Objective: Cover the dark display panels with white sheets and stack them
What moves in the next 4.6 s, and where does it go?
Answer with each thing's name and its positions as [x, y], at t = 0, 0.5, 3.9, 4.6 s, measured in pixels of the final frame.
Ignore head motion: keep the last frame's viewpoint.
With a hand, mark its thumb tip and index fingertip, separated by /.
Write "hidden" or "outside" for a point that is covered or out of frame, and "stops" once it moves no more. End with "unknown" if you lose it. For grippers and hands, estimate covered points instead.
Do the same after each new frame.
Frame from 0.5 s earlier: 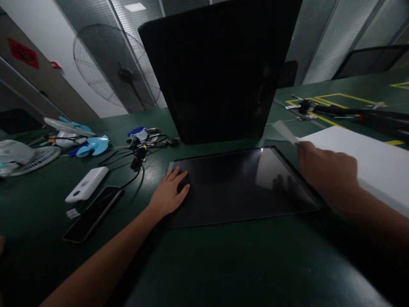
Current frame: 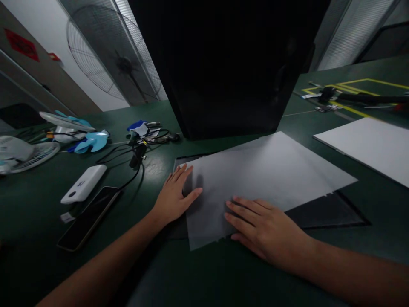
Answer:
translucent white sheet: [259, 179] [253, 190] [202, 174] [202, 174]
opaque white sheet: [374, 147] [374, 147] [270, 172] [260, 179]
left hand: [198, 188]/[193, 169] [191, 187]/[190, 175] [175, 182]/[178, 173] [176, 180]/[178, 173]
right hand: [235, 235]/[224, 219] [269, 234]/[249, 198] [293, 201]/[285, 190] [292, 203]/[278, 174]

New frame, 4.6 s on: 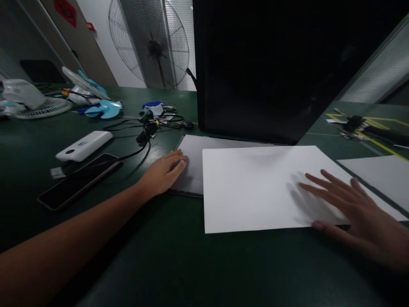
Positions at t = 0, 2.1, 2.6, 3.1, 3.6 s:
opaque white sheet: [281, 186] [241, 175] [241, 175] [241, 175] hidden
translucent white sheet: [383, 177] [321, 186] [288, 189] [249, 181] [240, 177]
left hand: [186, 164]/[187, 159] [184, 160]/[187, 159] [194, 175]/[187, 159] [191, 167]/[187, 159] [186, 168]/[186, 158]
right hand: [313, 222]/[303, 185] [308, 226]/[291, 206] [314, 204]/[302, 182] [314, 206]/[310, 182] [308, 241]/[292, 200]

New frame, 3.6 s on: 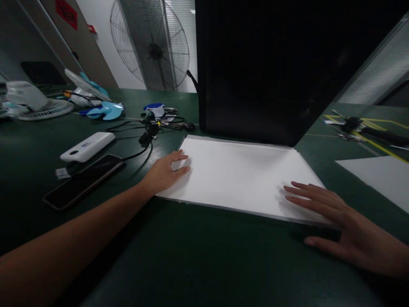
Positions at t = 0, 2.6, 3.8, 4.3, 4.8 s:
translucent white sheet: [242, 177] [194, 167] [194, 167] [194, 167] hidden
thin white sheet: [382, 177] hidden [270, 173] [266, 172] [251, 176]
left hand: [189, 168]/[188, 158] [187, 166]/[188, 160] [194, 175]/[190, 159] [186, 166]/[187, 159] [186, 167]/[188, 160]

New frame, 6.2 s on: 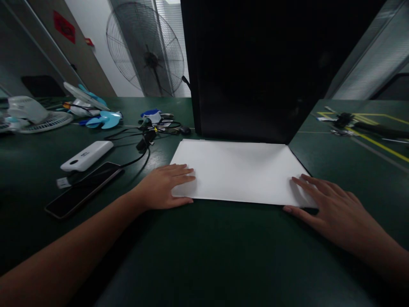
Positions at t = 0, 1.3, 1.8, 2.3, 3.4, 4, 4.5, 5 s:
thin white sheet: [235, 171] hidden [236, 179] stops

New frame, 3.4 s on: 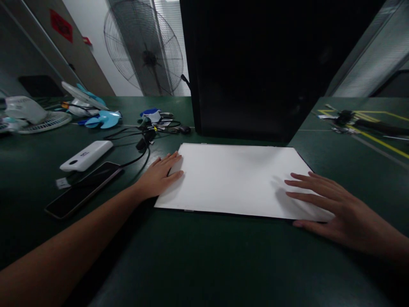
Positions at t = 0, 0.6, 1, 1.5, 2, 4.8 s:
dark display panel: hidden hidden hidden [231, 208] [240, 199] outside
thin white sheet: [238, 177] [236, 177] [232, 178] [231, 177] [237, 173] outside
left hand: [183, 172]/[181, 157] [183, 173]/[181, 157] [180, 169]/[182, 157] [171, 166]/[179, 156] [175, 172]/[181, 155] [371, 148]/[376, 152]
right hand: [299, 224]/[287, 193] [303, 228]/[293, 212] [318, 234]/[296, 225] [344, 245]/[313, 220] [328, 222]/[315, 209] unknown

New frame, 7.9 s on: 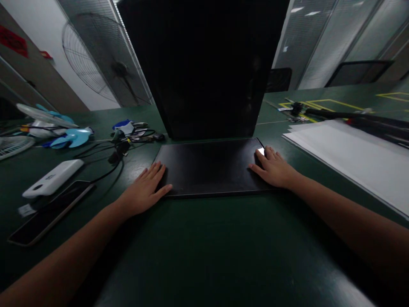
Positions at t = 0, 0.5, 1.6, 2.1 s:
thin white sheet: [358, 160] [358, 160] [358, 160] [338, 155]
left hand: [170, 186]/[165, 166] [176, 199]/[169, 167] [175, 197]/[176, 173] [176, 198]/[179, 174]
right hand: [249, 165]/[255, 152] [262, 156]/[266, 149] [298, 148]/[305, 146] [295, 149]/[304, 147]

